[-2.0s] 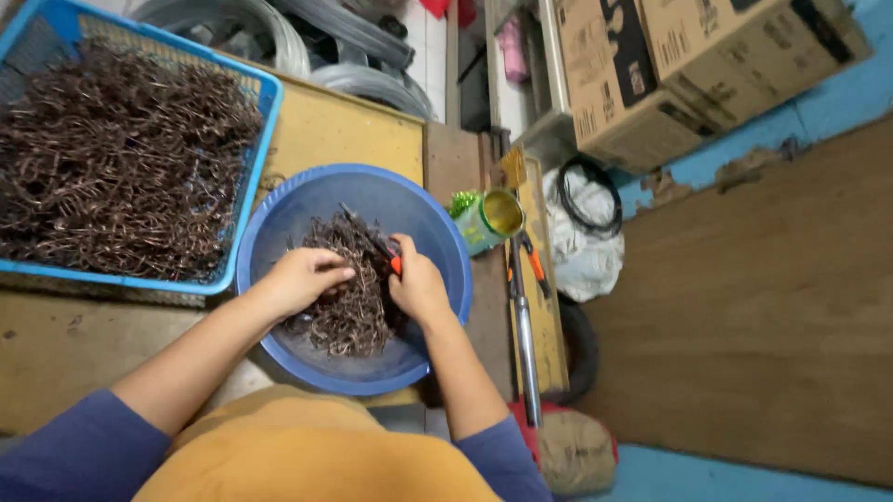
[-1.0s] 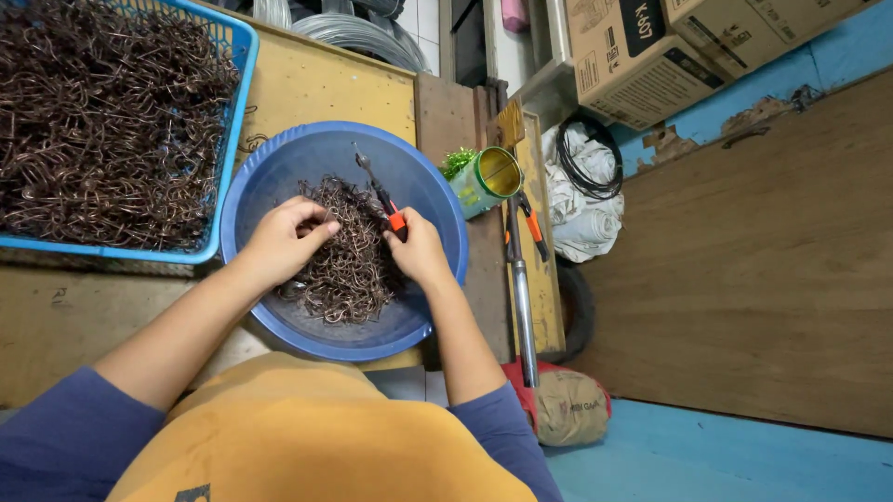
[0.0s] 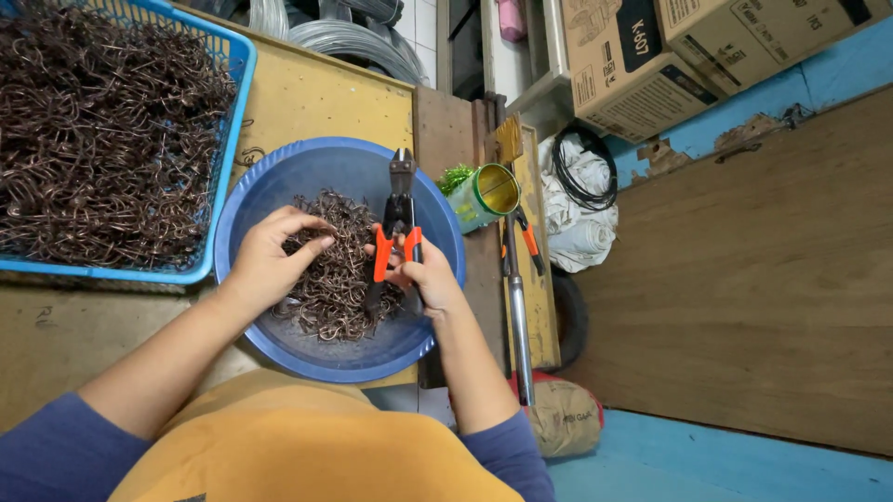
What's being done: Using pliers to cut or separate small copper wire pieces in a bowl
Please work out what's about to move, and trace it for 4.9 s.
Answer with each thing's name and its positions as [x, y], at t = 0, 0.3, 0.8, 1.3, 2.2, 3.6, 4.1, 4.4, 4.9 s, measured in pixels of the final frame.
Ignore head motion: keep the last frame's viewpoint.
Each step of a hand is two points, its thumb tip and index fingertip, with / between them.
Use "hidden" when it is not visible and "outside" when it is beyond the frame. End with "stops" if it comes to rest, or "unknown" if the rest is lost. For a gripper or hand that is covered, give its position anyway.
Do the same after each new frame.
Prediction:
orange and black cutting pliers: [399, 223] [391, 230] [372, 235] [361, 240] [365, 236] [365, 238] [369, 242] [362, 245] [358, 250]
small bent copper wire piece: [335, 234] [342, 238] [321, 227] [312, 219] [307, 215] [309, 219] [315, 227] [311, 222] [308, 219]
left hand: [330, 241]/[328, 227] [332, 241]/[333, 237] [318, 229]/[314, 229] [307, 222]/[305, 222] [306, 218]/[298, 220] [311, 227]/[307, 221] [315, 232]/[312, 230] [313, 229]/[311, 229] [307, 225]/[304, 221]
right hand: [392, 275]/[393, 242] [389, 278]/[375, 245] [379, 285]/[367, 248] [377, 289]/[367, 255] [377, 286]/[370, 250] [382, 278]/[380, 259] [380, 284]/[389, 232] [374, 283]/[378, 244] [368, 282]/[373, 258]

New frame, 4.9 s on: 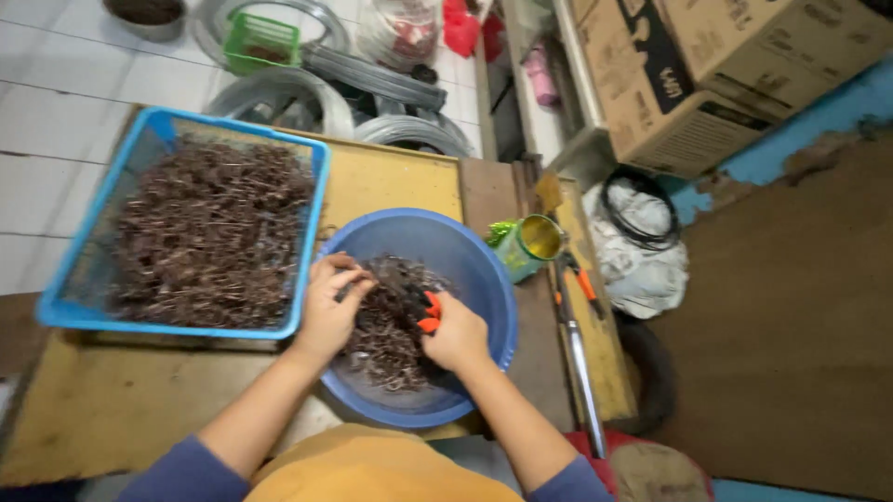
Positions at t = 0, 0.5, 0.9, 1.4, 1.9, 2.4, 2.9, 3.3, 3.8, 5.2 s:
orange and black cutting pliers: [416, 303] [417, 299] [413, 301] [419, 304] [451, 288] [426, 290] stops
small bent copper wire piece: hidden hidden hidden hidden hidden hidden hidden hidden [234, 247] [376, 267]
left hand: [372, 282]/[370, 280] [371, 281]/[371, 279] [365, 278]/[365, 277] [370, 279]/[366, 277] [401, 292]/[400, 269] [273, 268]/[253, 264] [262, 283]/[263, 279] [260, 268]/[258, 260] [234, 251]/[234, 241] [371, 272]/[363, 259]
right hand: [426, 331]/[430, 309] [423, 329]/[429, 307] [421, 329]/[430, 315] [426, 320]/[431, 314] [461, 310]/[478, 264] [437, 318]/[445, 273] stops

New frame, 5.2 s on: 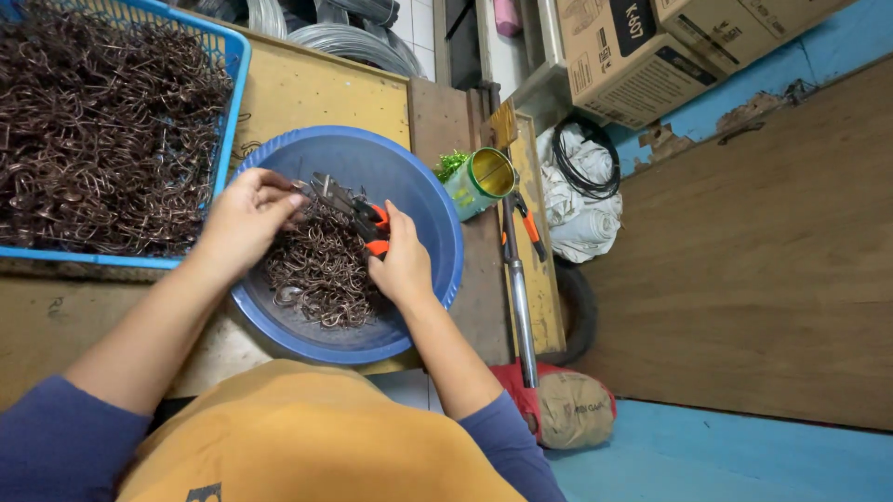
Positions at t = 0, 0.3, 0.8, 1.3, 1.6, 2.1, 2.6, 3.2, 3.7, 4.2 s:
small bent copper wire piece: [306, 194] [316, 204] [318, 207] [316, 206] [316, 209] [321, 206] [323, 209] [304, 187] [309, 186] [313, 190]
left hand: [300, 199]/[290, 183] [309, 208]/[314, 199] [319, 213]/[318, 203] [314, 207]/[313, 195] [313, 212]/[314, 202] [318, 213]/[315, 201] [321, 213]/[321, 199] [301, 191]/[297, 178] [305, 187]/[300, 177] [310, 191]/[305, 180]

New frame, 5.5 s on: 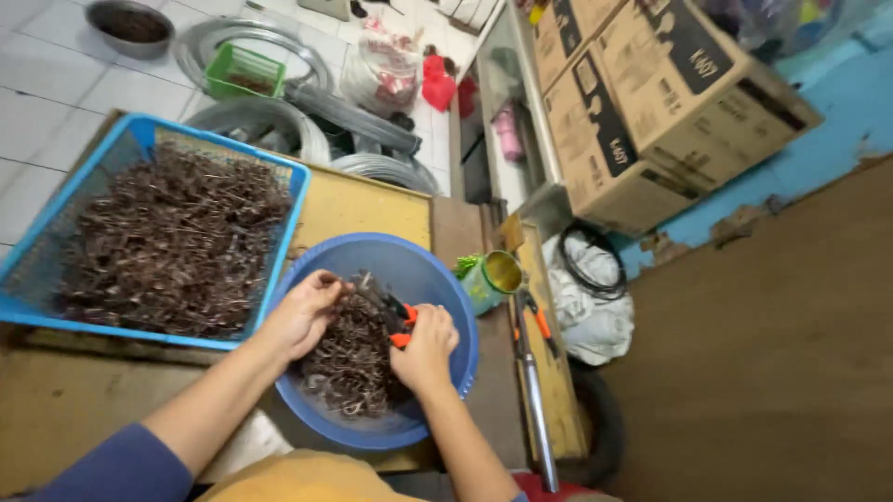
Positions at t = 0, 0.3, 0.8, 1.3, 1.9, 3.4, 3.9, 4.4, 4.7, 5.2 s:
left hand: [340, 282]/[337, 277] [344, 281]/[342, 265] [346, 283]/[347, 282] [348, 286]/[342, 284] [348, 286]/[343, 287] [344, 292]/[343, 288] [346, 296]/[344, 292] [346, 298]/[344, 294] stops

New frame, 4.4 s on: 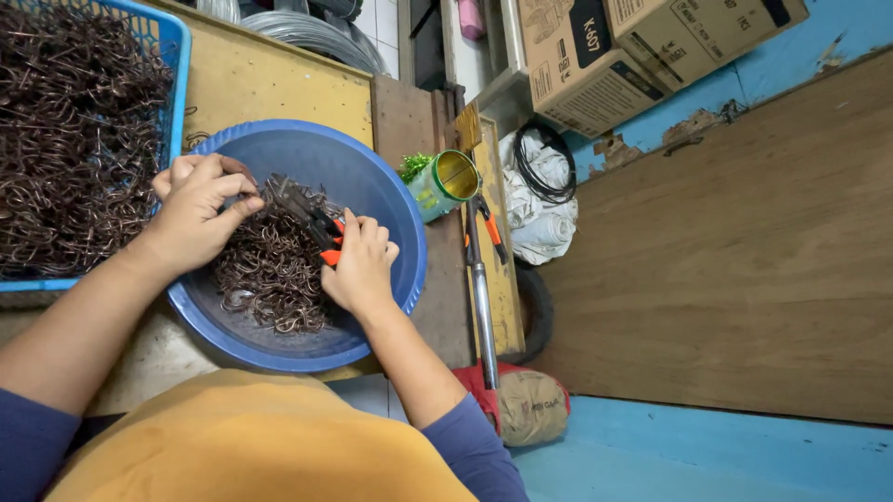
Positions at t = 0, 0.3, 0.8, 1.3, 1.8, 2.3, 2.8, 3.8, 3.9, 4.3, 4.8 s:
orange and black cutting pliers: [322, 229] [320, 229] [324, 233] [329, 233] [330, 236] [357, 229] [360, 231] [341, 234] stops
small bent copper wire piece: [264, 197] [264, 196] [264, 201] [267, 201] [270, 204] [262, 197] [269, 203] [271, 211] stops
left hand: [261, 204]/[258, 198] [262, 205]/[260, 199] [264, 210]/[261, 205] [266, 205]/[260, 208] [268, 210]/[263, 212] [260, 207]/[259, 208] [269, 204]/[266, 214] [273, 215]/[266, 223] [272, 213]/[265, 222] [272, 220]/[270, 223] [272, 220]/[269, 225]
right hand: [328, 267]/[349, 211] [331, 265]/[340, 223] [333, 265]/[340, 226] [329, 266]/[342, 225] [332, 272]/[344, 227] [358, 265]/[358, 231] [352, 262]/[359, 222] stops

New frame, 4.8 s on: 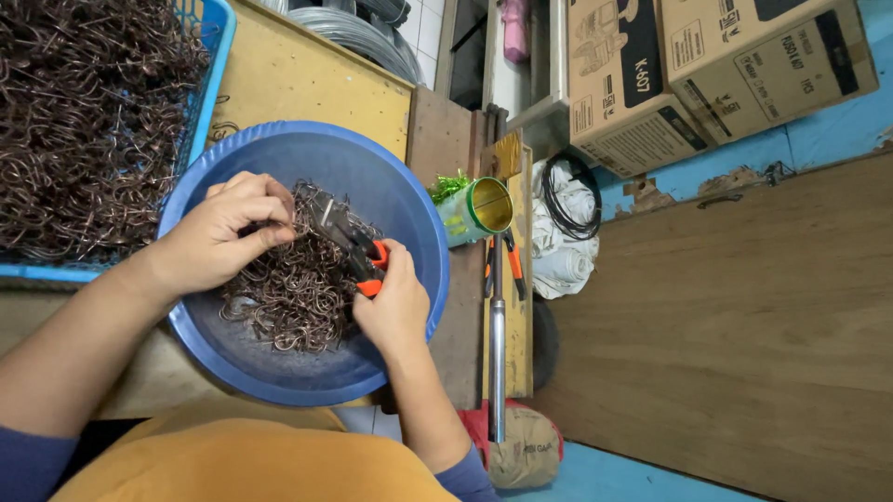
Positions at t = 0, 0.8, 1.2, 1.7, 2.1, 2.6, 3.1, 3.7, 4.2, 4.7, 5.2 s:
orange and black cutting pliers: [360, 254] [357, 255] [357, 256] [352, 254] [340, 256] [341, 255] [342, 252] [343, 254] [361, 251] [356, 256] [353, 256]
small bent copper wire piece: [296, 227] [297, 225] [296, 219] [301, 217] [295, 211] [295, 210] [292, 207] [291, 210] [284, 205] [288, 211] [295, 222]
left hand: [292, 235]/[287, 238] [296, 232]/[292, 236] [294, 225]/[290, 230] [299, 225]/[289, 226] [292, 216]/[282, 221] [291, 217]/[284, 217] [288, 213]/[281, 213] [287, 216]/[283, 218] [281, 209]/[279, 212] [285, 216]/[281, 220] [292, 226]/[287, 233]
right hand: [370, 293]/[379, 245] [362, 291]/[369, 259] [360, 292]/[368, 268] [363, 292]/[366, 242] [306, 289]/[343, 255] [334, 283]/[349, 260] [349, 282]/[354, 274] [351, 283]/[374, 230] [365, 283]/[383, 235] [362, 289]/[362, 260] [362, 291]/[372, 254]

